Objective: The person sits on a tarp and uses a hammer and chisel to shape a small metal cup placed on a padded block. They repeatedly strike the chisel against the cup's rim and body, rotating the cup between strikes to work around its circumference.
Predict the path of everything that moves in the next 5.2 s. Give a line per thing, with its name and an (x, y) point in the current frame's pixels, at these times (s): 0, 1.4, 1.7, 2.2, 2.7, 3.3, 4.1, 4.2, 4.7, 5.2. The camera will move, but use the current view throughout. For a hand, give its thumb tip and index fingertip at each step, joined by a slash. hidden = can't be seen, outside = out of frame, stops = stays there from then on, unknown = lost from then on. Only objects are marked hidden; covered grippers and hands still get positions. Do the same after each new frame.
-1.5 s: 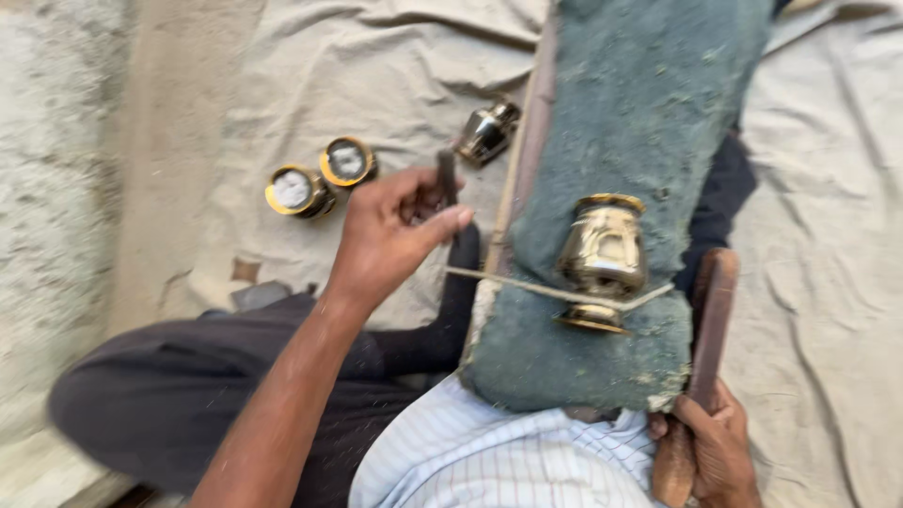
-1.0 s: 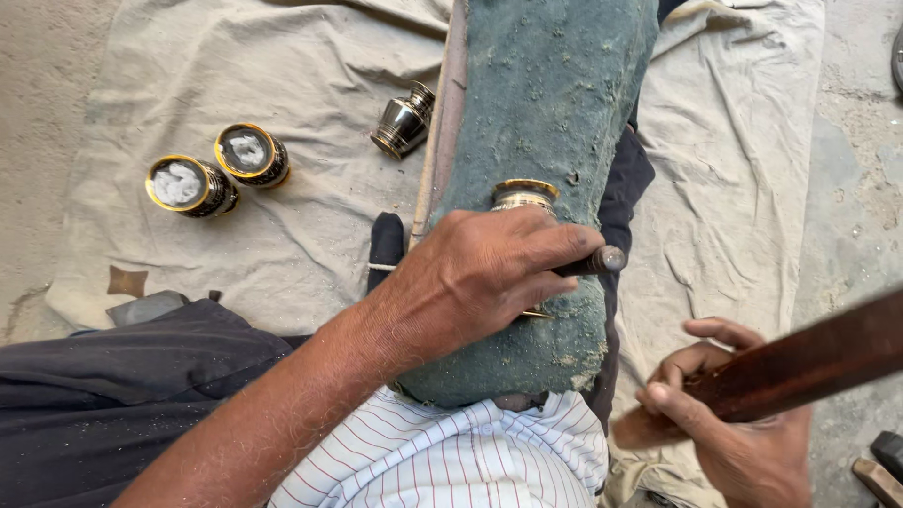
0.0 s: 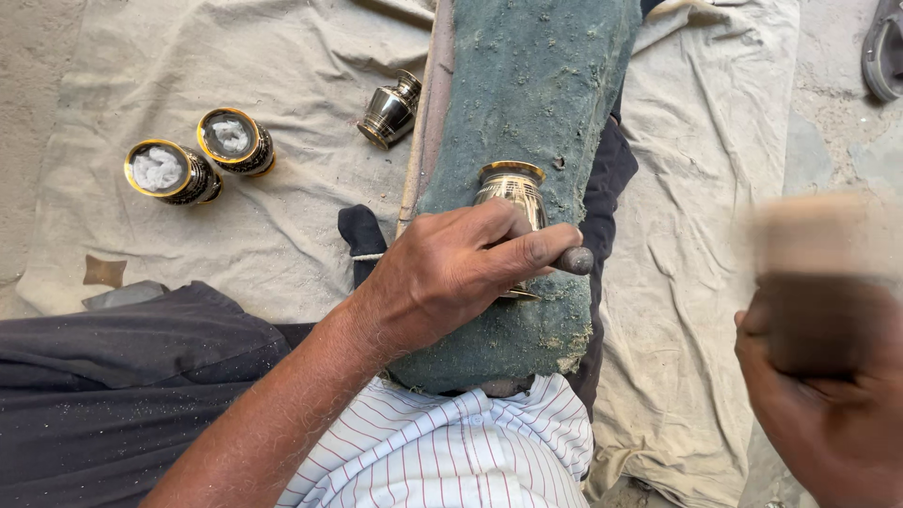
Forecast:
wooden mallet stick: (821, 294) (666, 255) (698, 241) (631, 253) (690, 261) (664, 235) (623, 258) (629, 255) (645, 207) (570, 200)
small dark chisel: (567, 258) hidden (546, 244) (533, 245) (520, 245) (513, 247) (481, 220) (477, 217) (459, 201) (482, 218)
shiny engraved brass cup: (511, 216) (515, 215) (517, 214) (518, 208) (521, 217) (518, 263) (519, 206) (520, 192) (517, 218) (505, 223)
left hand: (543, 264)/(576, 232) (534, 263)/(554, 226) (535, 263)/(547, 227) (527, 264)/(534, 232) (517, 263)/(515, 229) (520, 258)/(519, 220) (508, 262)/(503, 233) (511, 260)/(504, 229) (482, 233)/(473, 194) (492, 256)/(484, 200)
right hand: (758, 327)/(776, 295) (733, 294)/(748, 243) (726, 283)/(739, 219) (740, 290)/(733, 219) (717, 282)/(731, 210) (731, 277)/(760, 199) (762, 300)/(734, 218) (760, 299)/(730, 216) (684, 282)/(686, 229) (568, 298)/(566, 235)

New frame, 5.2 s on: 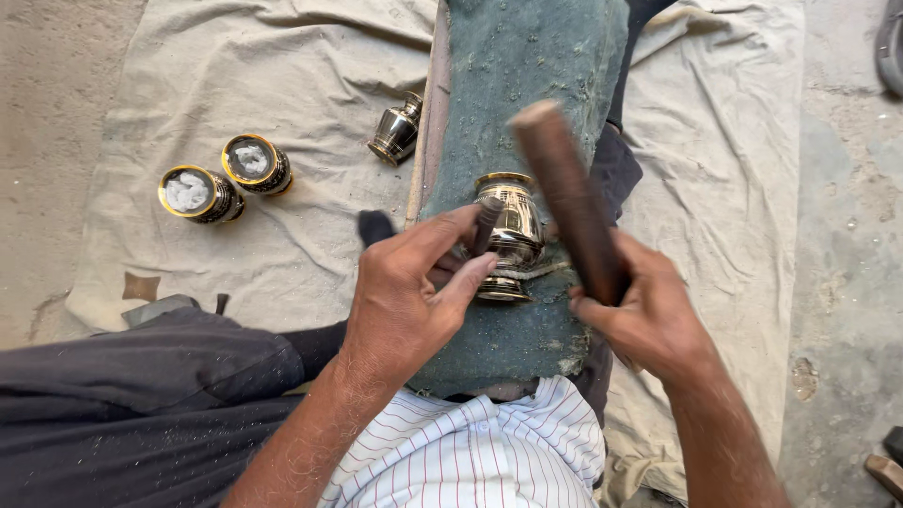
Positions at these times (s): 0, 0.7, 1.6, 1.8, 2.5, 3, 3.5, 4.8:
wooden mallet stick: (574, 209) (709, 317) (649, 353) (725, 379) (629, 329) (637, 328) (645, 327) (669, 336)
small dark chisel: (484, 229) (636, 272) (634, 290) (629, 289) (56, 114) (271, 278) (234, 264) (234, 264)
steel chisel with round head: hidden hidden hidden hidden hidden hidden (232, 304) (550, 251)
shiny engraved brass cup: (506, 233) (486, 195) (484, 190) (484, 190) (509, 230) (509, 230) (509, 230) (494, 209)
left hand: (493, 265)/(484, 211) (571, 262)/(590, 255) (582, 259)/(595, 262) (584, 261)/(592, 264) (91, 161)/(113, 103) (289, 288)/(293, 272) (246, 315)/(226, 311) (524, 278)/(554, 239)
right hand: (576, 306)/(572, 244) (608, 380)/(645, 338) (596, 396)/(619, 387) (613, 387)/(633, 380) (610, 321)/(607, 326) (654, 303)/(642, 304) (632, 321)/(619, 325) (598, 396)/(621, 368)

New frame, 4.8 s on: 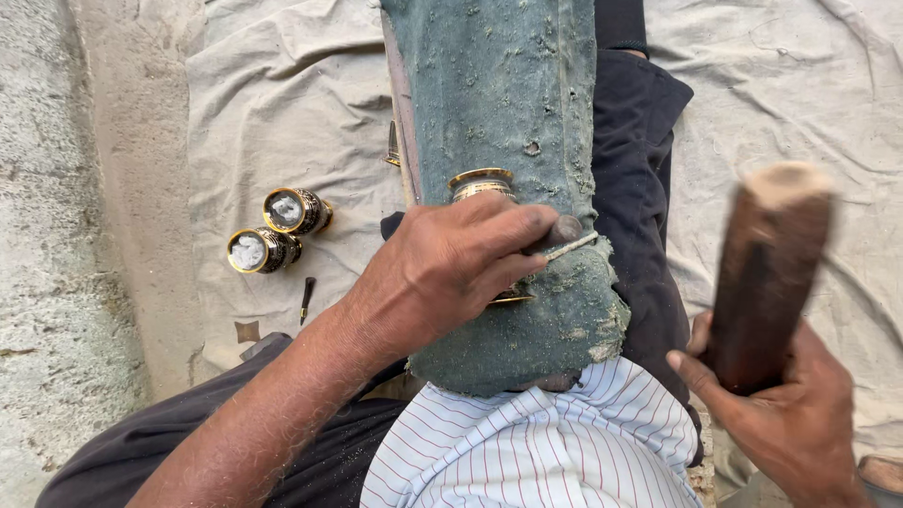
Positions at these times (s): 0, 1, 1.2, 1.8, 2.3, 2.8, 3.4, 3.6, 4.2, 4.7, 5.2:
wooden mallet stick: (762, 282) (873, 240) (719, 225) (703, 186) (622, 231) (657, 168) (626, 177) (638, 158) (578, 197) (558, 232) (543, 216)
steel chisel with round head: (556, 231) (566, 237) (560, 240) (543, 236) (532, 236) (521, 235) (510, 233) (517, 231) hidden hidden hidden
shiny engraved brass cup: (485, 205) (486, 206) (487, 206) (489, 208) (508, 275) (496, 215) (504, 221) (507, 217) (531, 260) (525, 234) (533, 271)
left hand: (537, 265)/(555, 219) (534, 260)/(559, 219) (533, 260)/(553, 219) (528, 262)/(542, 217) (524, 259)/(526, 205) (518, 261)/(520, 218) (521, 249)/(507, 214) (522, 253)/(514, 216) (526, 251)/(506, 234) (521, 255)/(500, 234) (517, 256)/(500, 231)
right hand: (682, 364)/(707, 329) (755, 299)/(788, 239) (740, 302)/(758, 238) (728, 286)/(741, 225) (724, 273)/(719, 197) (709, 262)/(715, 191) (732, 249)/(719, 176) (724, 246)/(720, 168) (719, 258)/(688, 172) (705, 263)/(660, 169) (697, 260)/(662, 174)

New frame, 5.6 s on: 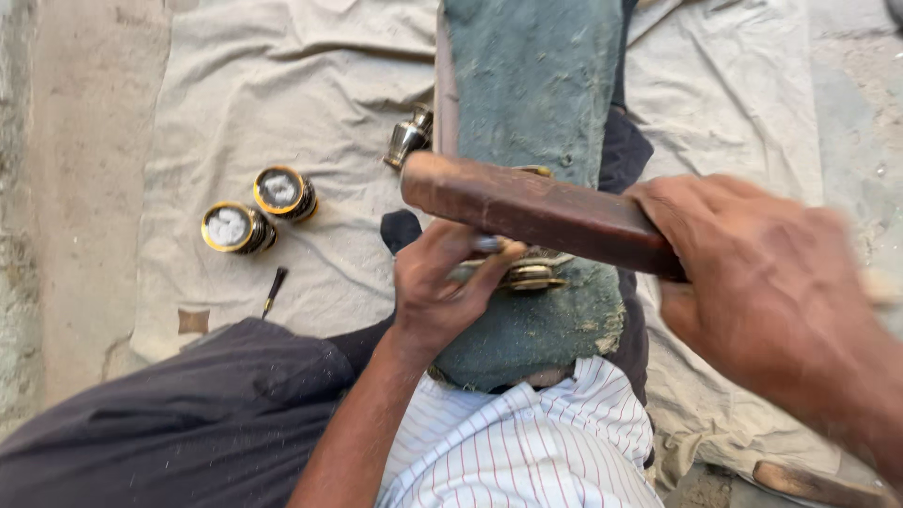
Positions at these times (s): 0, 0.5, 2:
wooden mallet stick: (550, 216) (688, 212) (705, 205)
steel chisel with round head: (485, 244) (481, 224) (558, 224)
shiny engraved brass cup: (531, 257) (520, 222) (527, 216)
left hand: (516, 247)/(500, 221) (483, 247)/(483, 209) (548, 251)/(567, 207)
right hand: (680, 266)/(666, 229) (621, 317)/(629, 278) (729, 300)/(744, 238)

